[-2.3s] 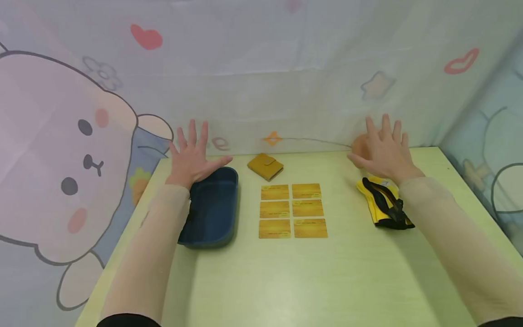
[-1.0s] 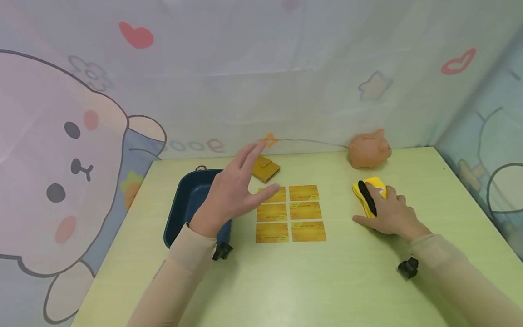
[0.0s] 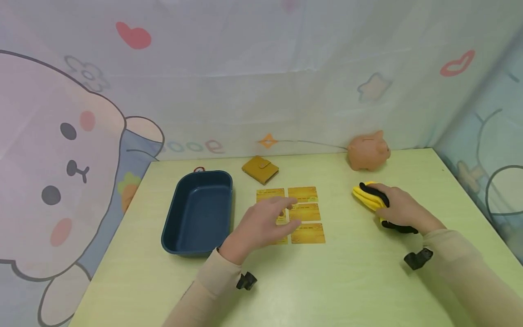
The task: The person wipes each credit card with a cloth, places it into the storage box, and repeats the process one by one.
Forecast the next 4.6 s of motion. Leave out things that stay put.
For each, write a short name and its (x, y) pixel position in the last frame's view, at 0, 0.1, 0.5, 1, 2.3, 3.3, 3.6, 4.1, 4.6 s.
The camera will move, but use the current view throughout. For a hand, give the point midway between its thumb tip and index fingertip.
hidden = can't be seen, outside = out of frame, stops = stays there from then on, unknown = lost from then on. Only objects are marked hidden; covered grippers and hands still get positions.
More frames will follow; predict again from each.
yellow and black cloth: (381, 205) (379, 204) (364, 197) (340, 188) (338, 178) (331, 178) (325, 178) (321, 181) (308, 182)
gold credit card: (308, 233) (308, 233) (308, 233) (308, 233) (312, 236) (298, 198) stops
left hand: (295, 209) (296, 214) (298, 223) (300, 229) (299, 229) (283, 189) stops
right hand: (363, 196) (361, 194) (345, 186) (323, 181) (323, 172) (318, 173) (314, 174) (310, 178) (302, 182)

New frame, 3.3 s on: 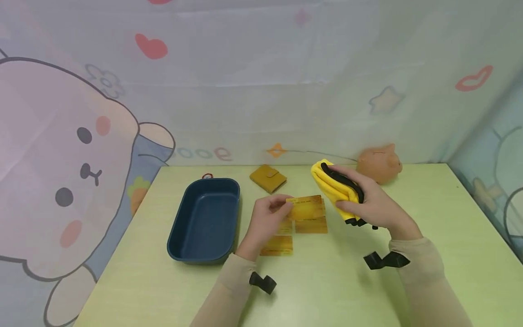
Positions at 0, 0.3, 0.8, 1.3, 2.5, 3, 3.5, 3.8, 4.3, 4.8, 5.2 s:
yellow and black cloth: (340, 190) (335, 191) (330, 193) (317, 194) (308, 198) (311, 197) (315, 194) (319, 194) (324, 193) (332, 186) (337, 182)
gold credit card: (305, 208) (301, 207) (301, 203) (302, 205) hidden (297, 201) (292, 195) stops
left hand: (290, 199) (287, 196) (287, 196) (289, 196) (291, 192) (286, 192) (281, 189) (279, 188) (278, 188) (274, 188) (276, 193)
right hand: (327, 184) (322, 185) (318, 188) (310, 192) (300, 200) (304, 201) (309, 199) (313, 198) (317, 196) (324, 189) (330, 186)

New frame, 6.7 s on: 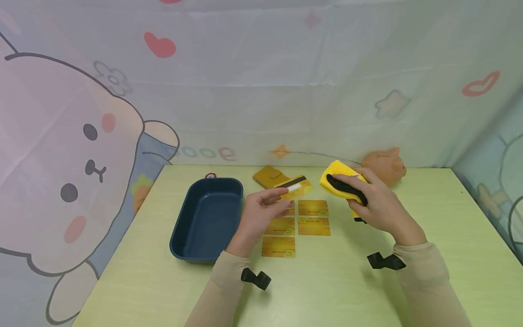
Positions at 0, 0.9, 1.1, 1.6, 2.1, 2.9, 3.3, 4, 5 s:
yellow and black cloth: (344, 184) (319, 193) (314, 196) (309, 199) (314, 199) (323, 196) (328, 196) (336, 196) (337, 194)
gold credit card: (293, 188) (300, 200) (300, 203) (299, 202) (299, 200) (295, 194) (294, 195) (293, 193) (262, 195)
left hand: (286, 194) (288, 194) (290, 195) (292, 193) (289, 191) (282, 189) (280, 189) (278, 189) (250, 187)
right hand: (336, 187) (313, 196) (309, 199) (304, 204) (309, 202) (318, 199) (323, 199) (324, 198) (326, 196)

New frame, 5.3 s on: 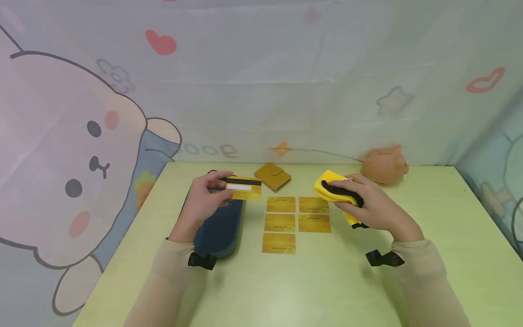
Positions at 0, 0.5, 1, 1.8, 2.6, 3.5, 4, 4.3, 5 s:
gold credit card: (244, 189) (217, 189) (216, 201) (223, 200) stops
left hand: (233, 181) (210, 182) (213, 191) (217, 196) (218, 198) (234, 179) (271, 195) (290, 209) (301, 219)

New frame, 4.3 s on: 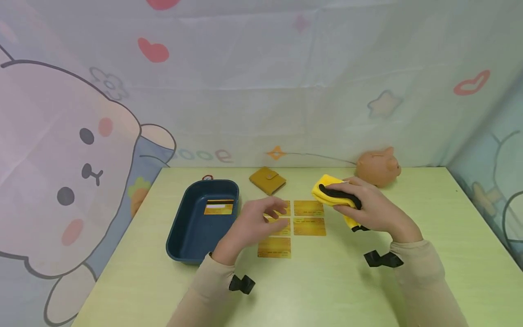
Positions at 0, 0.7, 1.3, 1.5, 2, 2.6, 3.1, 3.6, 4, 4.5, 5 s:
yellow and black cloth: (337, 196) (337, 196) (338, 196) (337, 196) (338, 197) (338, 197) (338, 197) (337, 197) (337, 197) (334, 199) (323, 200)
gold credit card: (310, 226) (310, 226) (310, 226) (310, 226) (312, 226) (312, 228) (314, 230) (314, 226) (316, 223) (309, 216) (306, 213)
left hand: (285, 212) (296, 222) (296, 224) (295, 224) (297, 225) (298, 222) (300, 223) (304, 220) (303, 215) (296, 213) (293, 209)
right hand: (325, 197) (325, 197) (325, 197) (324, 197) (324, 197) (325, 198) (326, 197) (325, 198) (324, 198) (321, 199) (312, 201)

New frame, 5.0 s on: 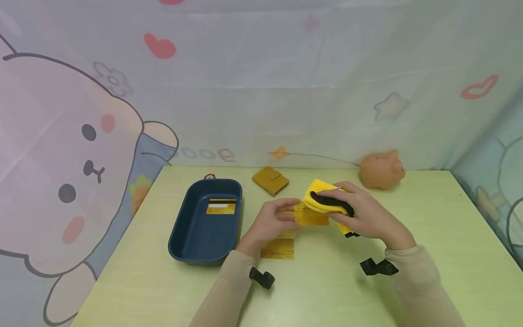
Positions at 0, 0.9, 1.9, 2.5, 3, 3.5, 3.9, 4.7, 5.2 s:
yellow and black cloth: (328, 202) (311, 203) (315, 205) (323, 204) (329, 204) (332, 200) stops
gold credit card: (311, 214) hidden (298, 204) (296, 201) (294, 199) (290, 198) (289, 198) (293, 199) (292, 193)
left hand: (297, 210) (298, 204) (290, 200) (283, 195) (280, 193) (277, 193) (276, 192) (281, 195) (280, 195)
right hand: (317, 203) (301, 207) (308, 209) (315, 208) (321, 207) (323, 202) stops

